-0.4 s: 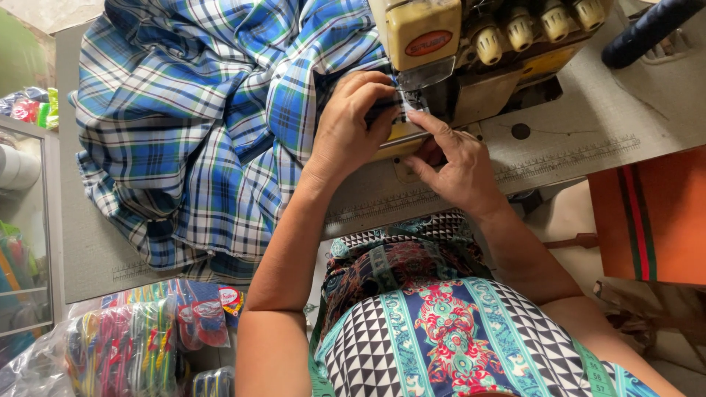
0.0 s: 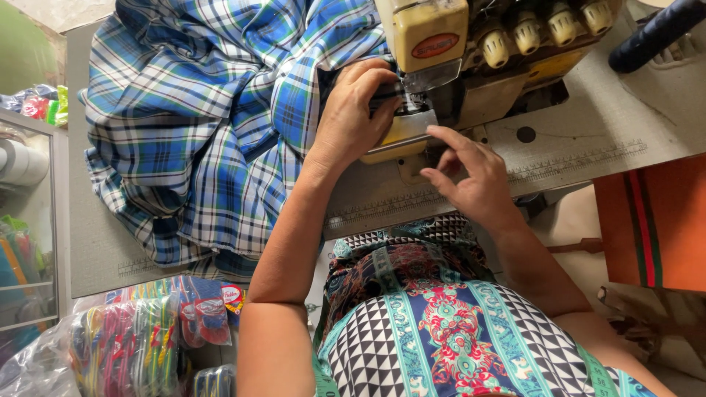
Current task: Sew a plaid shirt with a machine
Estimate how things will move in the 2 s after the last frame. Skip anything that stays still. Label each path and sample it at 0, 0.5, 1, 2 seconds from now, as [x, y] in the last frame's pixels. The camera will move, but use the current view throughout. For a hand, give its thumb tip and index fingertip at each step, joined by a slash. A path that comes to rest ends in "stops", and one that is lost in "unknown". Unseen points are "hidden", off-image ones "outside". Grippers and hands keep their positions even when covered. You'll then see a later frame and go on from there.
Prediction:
blue plaid shirt: [221, 124] [214, 131] [216, 150] [234, 171]
left hand: [400, 99]/[393, 79] [396, 82]/[394, 52] [400, 69]/[386, 59] [373, 54]/[349, 49]
right hand: [423, 169]/[433, 130] [447, 174]/[461, 147] [453, 170]/[462, 151] [433, 164]/[438, 149]

